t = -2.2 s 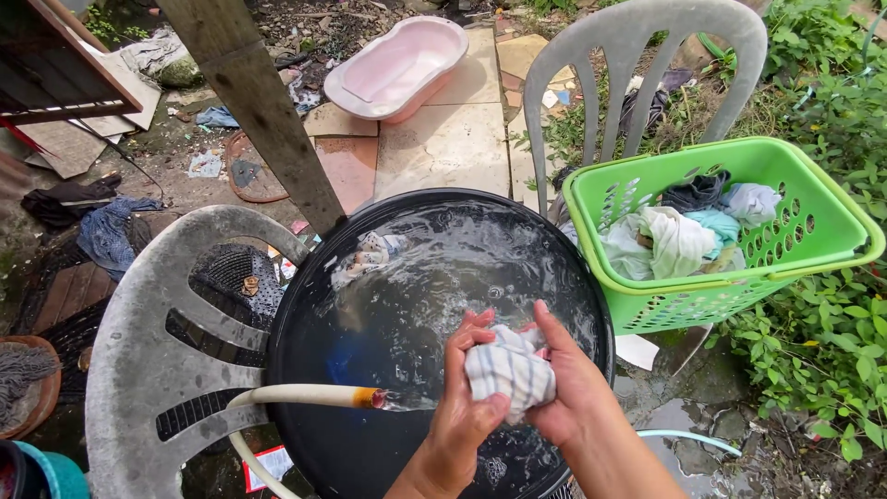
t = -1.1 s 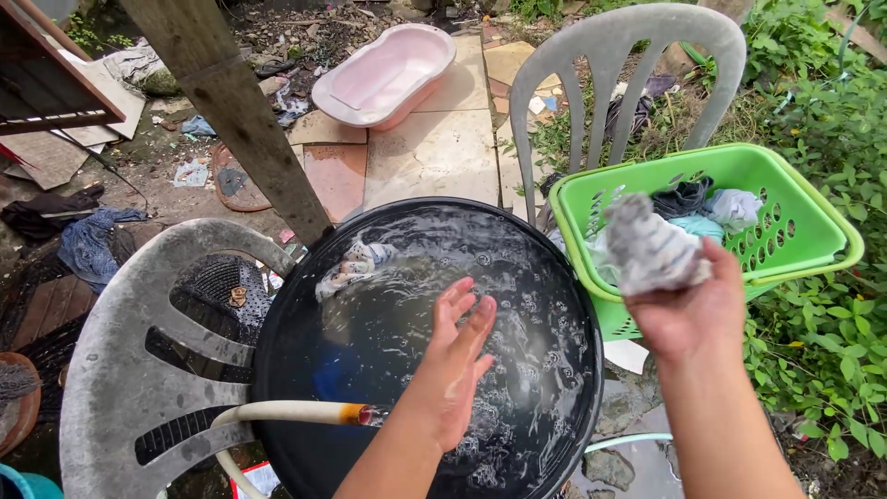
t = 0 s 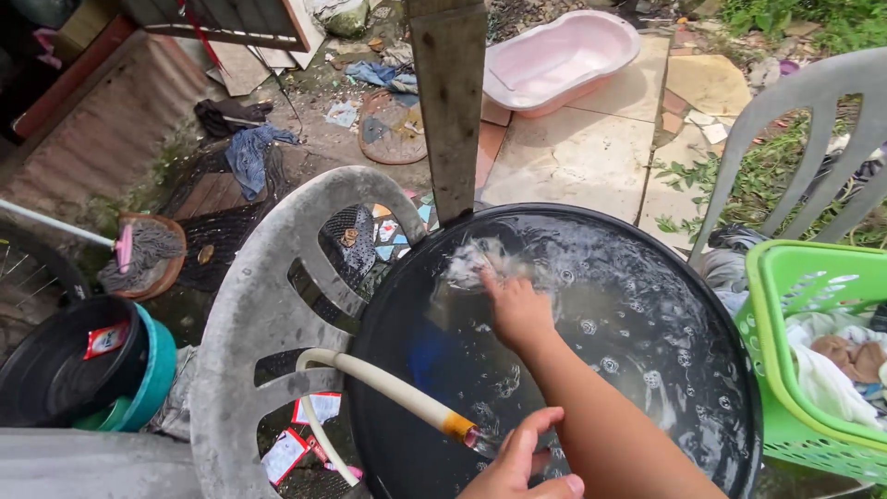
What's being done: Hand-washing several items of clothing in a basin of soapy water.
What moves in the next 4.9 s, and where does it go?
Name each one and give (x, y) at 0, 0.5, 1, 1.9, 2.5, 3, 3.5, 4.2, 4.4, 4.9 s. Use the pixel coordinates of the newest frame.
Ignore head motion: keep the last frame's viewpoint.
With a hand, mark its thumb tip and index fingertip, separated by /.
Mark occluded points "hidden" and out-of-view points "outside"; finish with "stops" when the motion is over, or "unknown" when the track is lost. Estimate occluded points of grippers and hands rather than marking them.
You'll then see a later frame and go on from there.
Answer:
cream cloth with dark print: (481, 266) (520, 402) (580, 447) outside (517, 472) (531, 465) (589, 482) (549, 435) (580, 425) (565, 415)
left hand: (570, 475)/(556, 415) (516, 434)/(492, 392) (535, 430)/(519, 428) (500, 466)/(493, 449) (473, 447)/(471, 437) (472, 441)/(477, 388) (568, 493)/(569, 402) (529, 452)/(527, 397) (549, 441)/(538, 400) (524, 392)/(543, 382)
right hand: (500, 306)/(486, 273) (518, 395)/(535, 397) (599, 386)/(620, 376) (584, 478)/(584, 446) (586, 467)/(565, 423) (597, 442)/(567, 411) outside/(583, 424) (596, 410)/(583, 421) (659, 401)/(661, 425) (608, 371)/(600, 382)

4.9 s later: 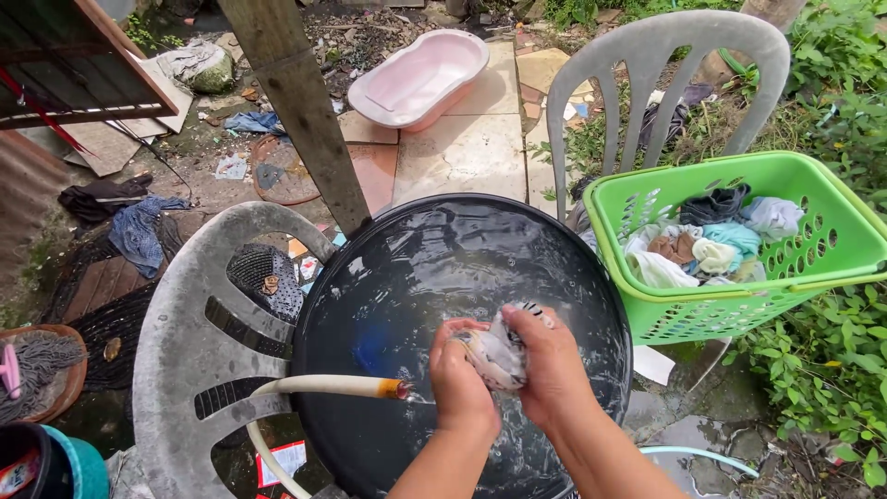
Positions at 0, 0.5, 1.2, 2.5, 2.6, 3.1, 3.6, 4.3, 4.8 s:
cream cloth with dark print: (499, 349) (501, 360) (717, 231) stops
white garment with turquoise patch: hidden hidden (551, 334) (512, 392) (502, 386) (472, 394) (488, 362) (515, 309) (815, 175)
left hand: (462, 340)/(475, 326) (495, 333)/(522, 333) (499, 396)/(483, 386) (473, 381)/(485, 386) (472, 388)/(455, 380) (476, 423)/(466, 405) (475, 343)/(480, 319) (516, 307)/(498, 267) (505, 388)/(480, 349)
right hand: (519, 301)/(517, 314) (493, 372)/(516, 371) (575, 297)/(569, 286) (544, 315)/(556, 328) (552, 318)/(568, 333) (492, 412)/(495, 400) (502, 329)/(499, 317) (521, 308)/(528, 326) outside/(790, 231)

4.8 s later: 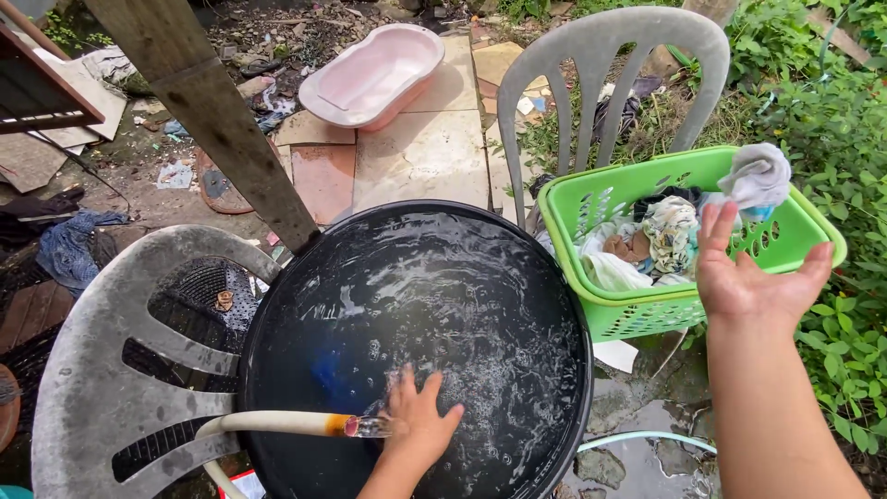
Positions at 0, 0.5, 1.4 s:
white garment with turquoise patch: (757, 179) (714, 207) (714, 207)
left hand: (461, 411)/(435, 368) (426, 420)/(418, 397) (405, 445)/(408, 422)
right hand: (834, 244)/(735, 235) (465, 409)/(460, 384) (463, 432)/(460, 416)

